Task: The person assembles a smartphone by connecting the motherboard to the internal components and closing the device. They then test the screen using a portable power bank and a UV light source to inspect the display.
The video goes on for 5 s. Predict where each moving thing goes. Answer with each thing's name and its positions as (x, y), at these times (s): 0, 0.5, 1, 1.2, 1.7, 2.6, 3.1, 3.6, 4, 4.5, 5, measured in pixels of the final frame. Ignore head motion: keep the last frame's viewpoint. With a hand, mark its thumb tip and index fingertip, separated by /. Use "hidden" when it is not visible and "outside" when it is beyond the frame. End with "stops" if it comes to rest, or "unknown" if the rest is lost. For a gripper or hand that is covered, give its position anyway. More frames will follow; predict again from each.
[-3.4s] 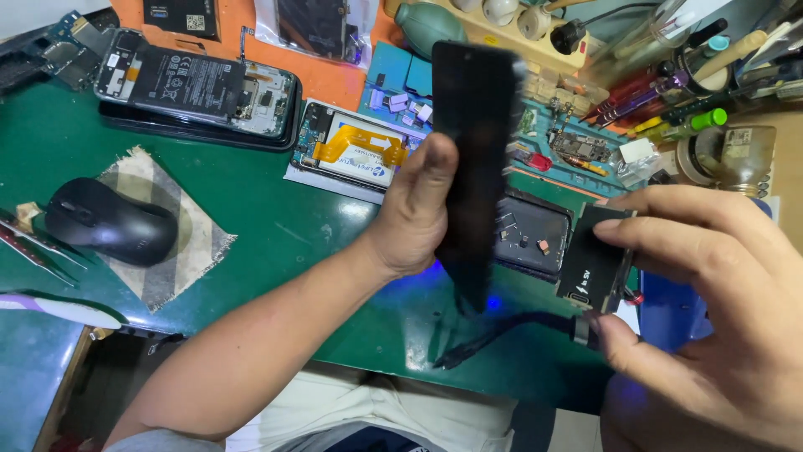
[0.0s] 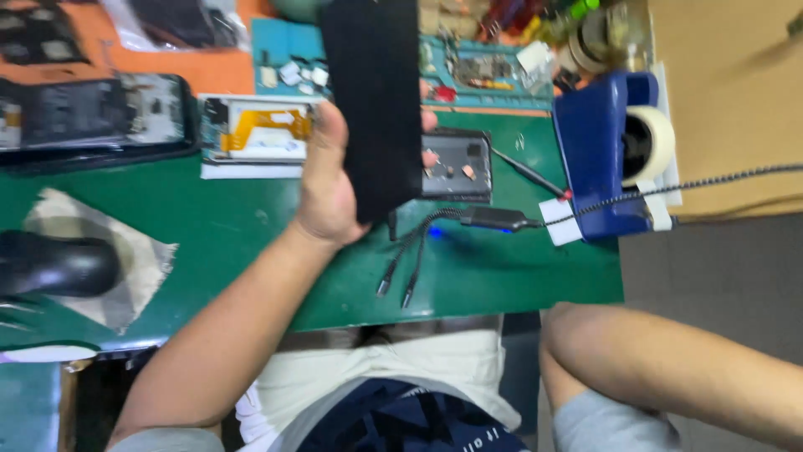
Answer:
black smartphone: (374, 100) (347, 93) (363, 93) (353, 104) (352, 97) (335, 82) (332, 76) (347, 84) (351, 88) (361, 96) (366, 99)
black UV lamp with fan grille: hidden (612, 100) (451, 118) (439, 118) (453, 113) (399, 231) (418, 138) (411, 117) (421, 77) (464, 39) (472, 31)
left hand: (328, 110)/(401, 85) (279, 79)/(377, 58) (288, 92)/(375, 72) (288, 91)/(389, 67) (283, 86)/(389, 63) (264, 80)/(380, 63) (258, 87)/(371, 72) (266, 98)/(358, 80) (269, 101)/(379, 75) (275, 110)/(390, 84) (282, 115)/(392, 87)

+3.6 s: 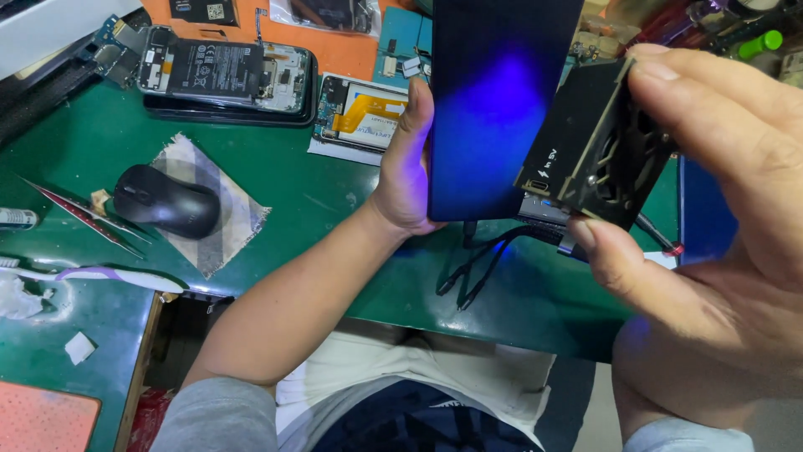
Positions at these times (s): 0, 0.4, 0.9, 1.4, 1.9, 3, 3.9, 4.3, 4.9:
black smartphone: (497, 88) (503, 93) (512, 103) (515, 108) (518, 111) (482, 84) (486, 86) (499, 91) (514, 105)
black UV lamp with fan grille: (596, 141) (629, 99) (701, 64) (726, 57) (689, 73) (576, 166) (615, 145) (700, 73) (668, 88)
left hand: (415, 89)/(504, 85) (420, 93)/(532, 84) (427, 103)/(539, 96) (432, 110)/(538, 99) (441, 115)/(545, 106) (410, 69)/(507, 59) (415, 82)/(532, 85) (418, 90)/(533, 89) (429, 103)/(541, 101)
right hand: (605, 201)/(698, 91) (615, 194)/(709, 106) (650, 147)/(748, 78) (671, 139)/(766, 68) (621, 164)/(689, 46) (564, 225)/(555, 162) (616, 207)/(595, 139) (639, 184)/(697, 99) (634, 166)/(666, 101)

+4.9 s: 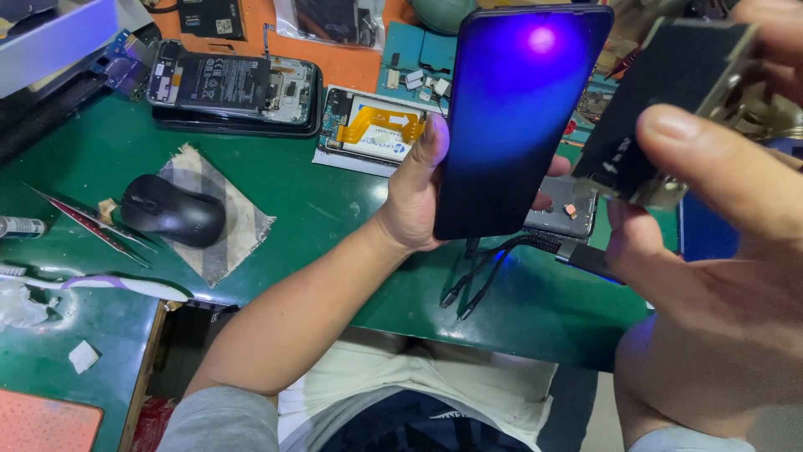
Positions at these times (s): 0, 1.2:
black smartphone: (516, 121) (429, 108)
black UV lamp with fan grille: (665, 108) (204, 283)
left hand: (434, 119)/(542, 116) (409, 95)/(472, 102)
right hand: (634, 181)/(664, 121) (198, 304)/(178, 248)

